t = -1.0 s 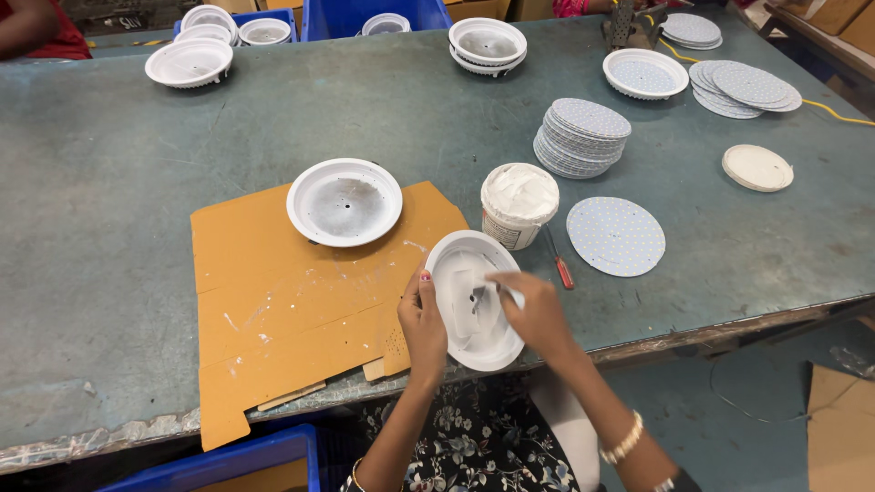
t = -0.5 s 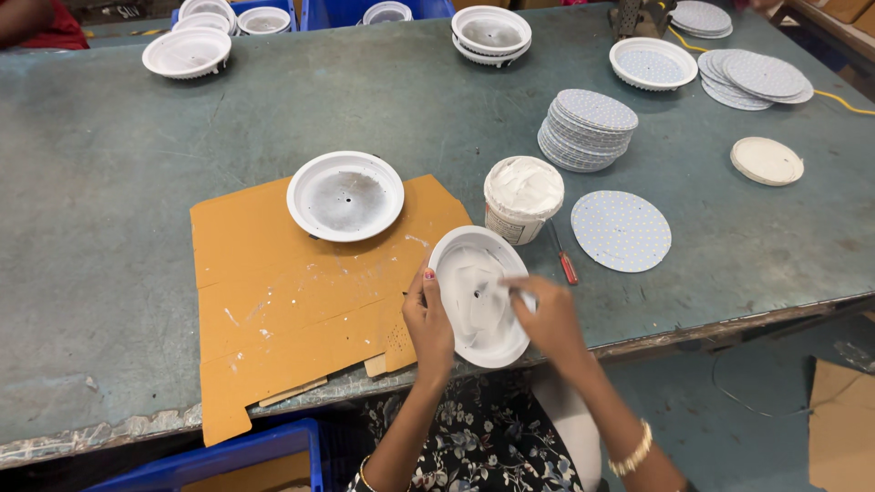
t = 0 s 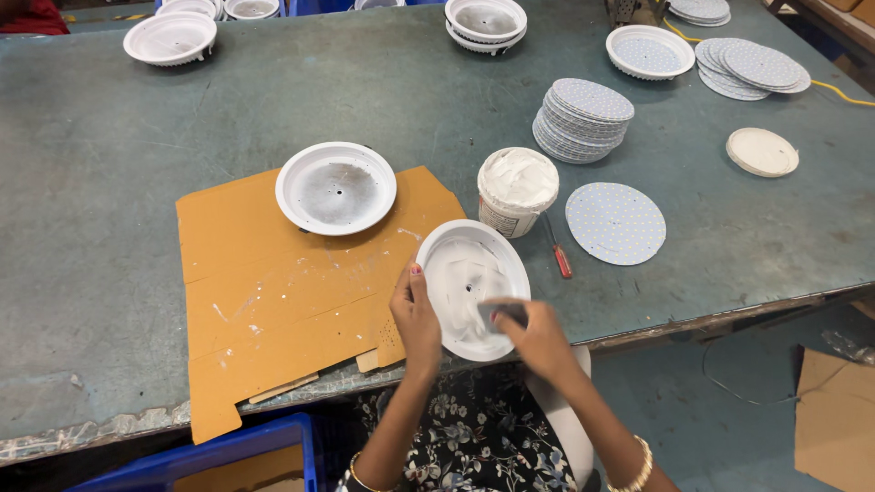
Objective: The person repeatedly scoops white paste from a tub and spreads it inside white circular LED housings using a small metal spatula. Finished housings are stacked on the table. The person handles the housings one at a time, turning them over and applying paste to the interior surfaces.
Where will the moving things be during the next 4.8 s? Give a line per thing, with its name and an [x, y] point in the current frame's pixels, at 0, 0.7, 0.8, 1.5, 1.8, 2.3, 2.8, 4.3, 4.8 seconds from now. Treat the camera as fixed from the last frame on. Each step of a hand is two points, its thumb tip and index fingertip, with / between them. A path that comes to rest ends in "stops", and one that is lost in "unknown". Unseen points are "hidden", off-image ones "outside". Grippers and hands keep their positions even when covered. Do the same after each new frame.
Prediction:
small metal spatula: [500, 314] [712, 292] [741, 317] [743, 308] [577, 272] [476, 314] [536, 175] [526, 202] [463, 294]
round LED board with metal back: [615, 223] [628, 226] [626, 229] [652, 227] [552, 299] [487, 298] [424, 296] [450, 295] [459, 297]
left hand: [415, 270]/[429, 258] [663, 265]/[622, 203] [668, 270]/[625, 194] [654, 205]/[645, 195] [493, 265]/[551, 258] [427, 288]/[478, 272] [364, 284]/[421, 255] [400, 273]/[461, 252] [415, 281]/[462, 260]
right hand: [501, 317]/[491, 304] [731, 293]/[727, 286] [764, 318]/[762, 310] [766, 319]/[763, 304] [592, 296]/[598, 260] [483, 347]/[472, 306] [543, 176]/[526, 167] [533, 209]/[525, 189] [483, 318]/[468, 283]

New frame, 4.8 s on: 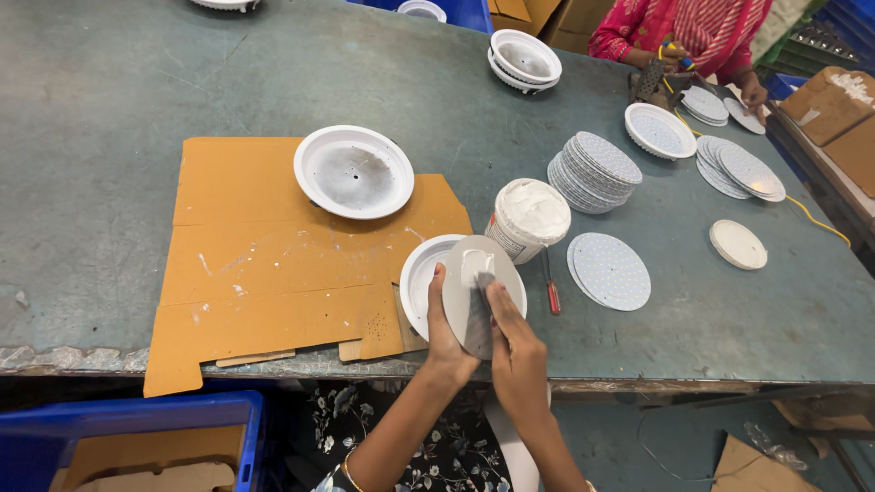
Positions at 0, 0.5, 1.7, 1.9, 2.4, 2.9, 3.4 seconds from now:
small metal spatula: [483, 294] [543, 287] [537, 309] [536, 338] [530, 341] [526, 338] [508, 292]
round LED board with metal back: [483, 295] [496, 310] [499, 326] [492, 327] [499, 308] [502, 285] [481, 294]
left hand: [435, 270]/[482, 262] [482, 297]/[498, 274] [461, 273]/[517, 286] [452, 273]/[509, 286] [480, 285]/[499, 276] [503, 304]/[502, 254] [444, 280]/[478, 270]
right hand: [497, 322]/[491, 285] [536, 291]/[531, 289] [541, 309]/[523, 288] [542, 341]/[523, 319] [521, 339]/[516, 317] [519, 332]/[513, 335] [527, 308]/[506, 278]

